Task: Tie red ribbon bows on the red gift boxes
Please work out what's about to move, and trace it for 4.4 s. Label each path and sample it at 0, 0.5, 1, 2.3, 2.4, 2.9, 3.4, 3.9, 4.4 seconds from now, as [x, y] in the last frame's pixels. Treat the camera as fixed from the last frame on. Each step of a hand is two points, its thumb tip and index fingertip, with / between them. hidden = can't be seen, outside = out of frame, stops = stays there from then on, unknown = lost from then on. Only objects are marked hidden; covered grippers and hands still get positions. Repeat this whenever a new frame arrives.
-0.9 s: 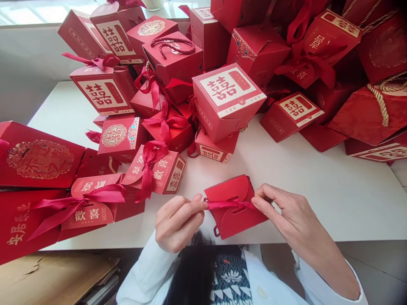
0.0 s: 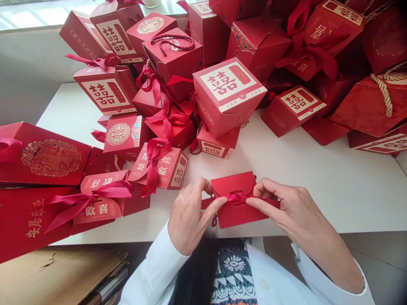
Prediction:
small plain red gift box: [237, 200] [240, 203] [238, 203] [242, 207] [241, 207] [240, 207] [240, 207] [240, 209] [245, 213]
red satin ribbon: [235, 197] [238, 202] [234, 203] [254, 203] [253, 208] [253, 201] [255, 203] [259, 206] [252, 197]
left hand: [224, 195]/[213, 197] [227, 205]/[218, 212] [221, 210]/[211, 223] [250, 226]/[254, 230] [253, 219]/[257, 221] [247, 207]/[252, 206] [248, 206]/[255, 204] [251, 209]/[256, 208] [247, 205]/[243, 181]
right hand: [247, 197]/[259, 206] [254, 197]/[261, 210] [254, 195]/[263, 210] [255, 199]/[256, 208] [255, 198]/[256, 207] [258, 195]/[254, 191] [267, 207]/[256, 186] [276, 204]/[263, 185] [253, 193]/[251, 167]

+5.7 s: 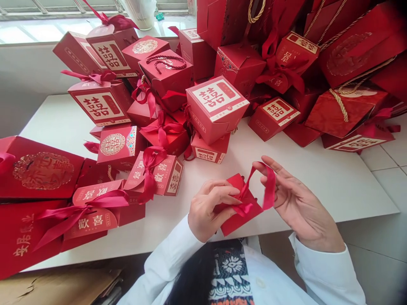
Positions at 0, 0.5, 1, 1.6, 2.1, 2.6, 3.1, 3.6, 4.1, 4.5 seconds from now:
small plain red gift box: [237, 205] [238, 205] [238, 206] [241, 213] [237, 207] [244, 209] [242, 211] [239, 210] stops
red satin ribbon: [248, 195] [247, 198] [244, 197] [253, 204] [240, 201] [247, 205] [245, 211] [242, 208] [244, 203] [245, 202]
left hand: [240, 206]/[241, 196] [239, 205]/[241, 194] [238, 200]/[234, 191] [250, 217]/[248, 193] [244, 207]/[251, 199] [233, 202]/[243, 198] [234, 205]/[243, 209] [231, 207]/[239, 210] [233, 204]/[239, 207] [233, 203]/[237, 203]
right hand: [276, 172]/[265, 159] [272, 191]/[270, 165] [260, 194]/[252, 195] [259, 192]/[248, 178] [236, 238]/[217, 219] [261, 244]/[238, 231] [255, 208]/[248, 199] [251, 198]/[252, 202] [245, 215]/[251, 217] [255, 217]/[245, 216]

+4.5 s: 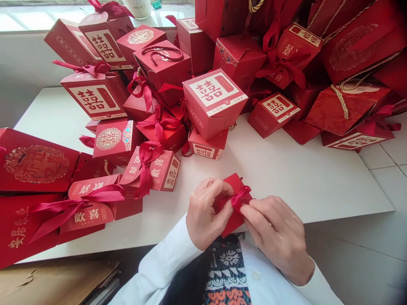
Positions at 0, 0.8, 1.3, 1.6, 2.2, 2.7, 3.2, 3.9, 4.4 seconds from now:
small plain red gift box: [233, 204] [234, 206] [233, 207] [231, 206] [231, 208] [229, 208] [229, 208] [228, 210] [226, 210]
red satin ribbon: [240, 198] [240, 198] [239, 199] [238, 198] [234, 203] [232, 202] [233, 202] [230, 205] [227, 208]
left hand: [229, 199]/[232, 199] [236, 202]/[235, 192] [236, 201]/[233, 183] [236, 198]/[232, 182] [228, 193]/[230, 184] [223, 201]/[223, 196] [229, 200]/[229, 200] [222, 203]/[223, 209] [204, 206]/[205, 214]
right hand: [250, 213]/[240, 212] [252, 216]/[243, 210] [241, 203]/[232, 193] [241, 198]/[232, 195] [244, 199]/[240, 203] [241, 199]/[238, 206] [243, 197]/[237, 201] [237, 195]/[238, 202] [247, 202]/[253, 211]

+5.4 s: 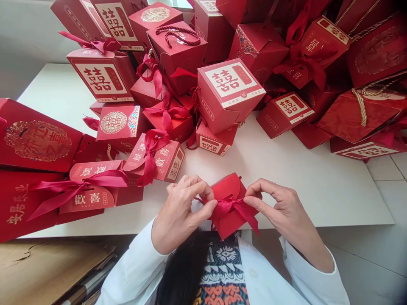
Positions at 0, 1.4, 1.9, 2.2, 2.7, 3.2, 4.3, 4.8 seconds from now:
left hand: [213, 199]/[209, 208] [213, 202]/[211, 208] [216, 191]/[211, 199] [221, 192]/[217, 195] [219, 196]/[220, 201] [219, 198]/[215, 204] [230, 198]/[216, 204] [228, 198]/[216, 205]
right hand: [245, 195]/[250, 204] [238, 193]/[239, 194] [229, 247]/[219, 249] [253, 228]/[246, 219] [257, 194]/[257, 204] [253, 205]/[261, 216] [246, 218]/[261, 215] [251, 209]/[263, 217]

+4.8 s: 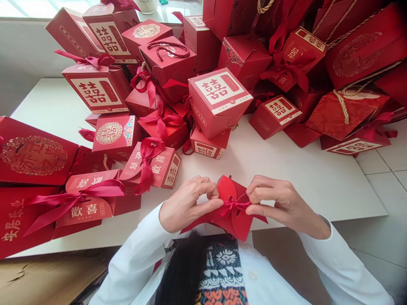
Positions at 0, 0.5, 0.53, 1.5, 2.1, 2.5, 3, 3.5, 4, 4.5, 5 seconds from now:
small plain red gift box: [231, 208] [231, 210] [232, 210] [229, 206] [232, 214] [232, 212] [231, 212] [230, 211] [230, 211] [235, 214] [237, 215]
red satin ribbon: [232, 204] [234, 206] [234, 206] [232, 207] [235, 211] [231, 208] [234, 208] [232, 208] [229, 208] [233, 210] [237, 211]
left hand: [225, 201]/[213, 208] [227, 203]/[215, 210] [227, 203]/[215, 210] [226, 200]/[216, 209] [227, 202]/[218, 210] [229, 198]/[219, 205] [229, 201]/[219, 202] [228, 192]/[220, 201] [226, 189]/[218, 200] [226, 195]/[218, 185] [223, 217]/[220, 219]
right hand: [246, 209]/[258, 216] [246, 219]/[256, 213] [246, 216]/[254, 213] [232, 236]/[225, 245] [260, 228]/[248, 224] [240, 211]/[230, 207] [244, 210]/[241, 206] [243, 207]/[234, 211] [234, 202]/[233, 206] [237, 208]/[236, 192] [249, 210]/[249, 208]

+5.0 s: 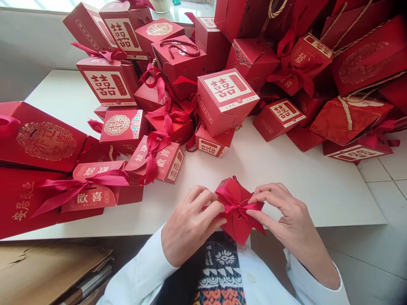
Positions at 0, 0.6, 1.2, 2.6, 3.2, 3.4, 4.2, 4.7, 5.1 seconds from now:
red satin ribbon: [238, 208] [238, 208] [240, 207] [240, 209] [245, 207] [246, 207] [242, 212] stops
left hand: [224, 212]/[221, 214] [232, 221]/[228, 220] [233, 217]/[242, 226] [238, 192]/[225, 187] [240, 207]/[246, 199] [241, 206]/[242, 209] [235, 204]/[238, 211] [234, 203]/[221, 197] [237, 206]/[229, 203]
right hand: [249, 207]/[250, 205] [256, 204]/[253, 203] [256, 199]/[252, 201] [254, 203]/[255, 189] [253, 212]/[249, 198] [254, 212]/[252, 194] [254, 211]/[252, 195] [255, 188]/[248, 186] [231, 195]/[234, 196]

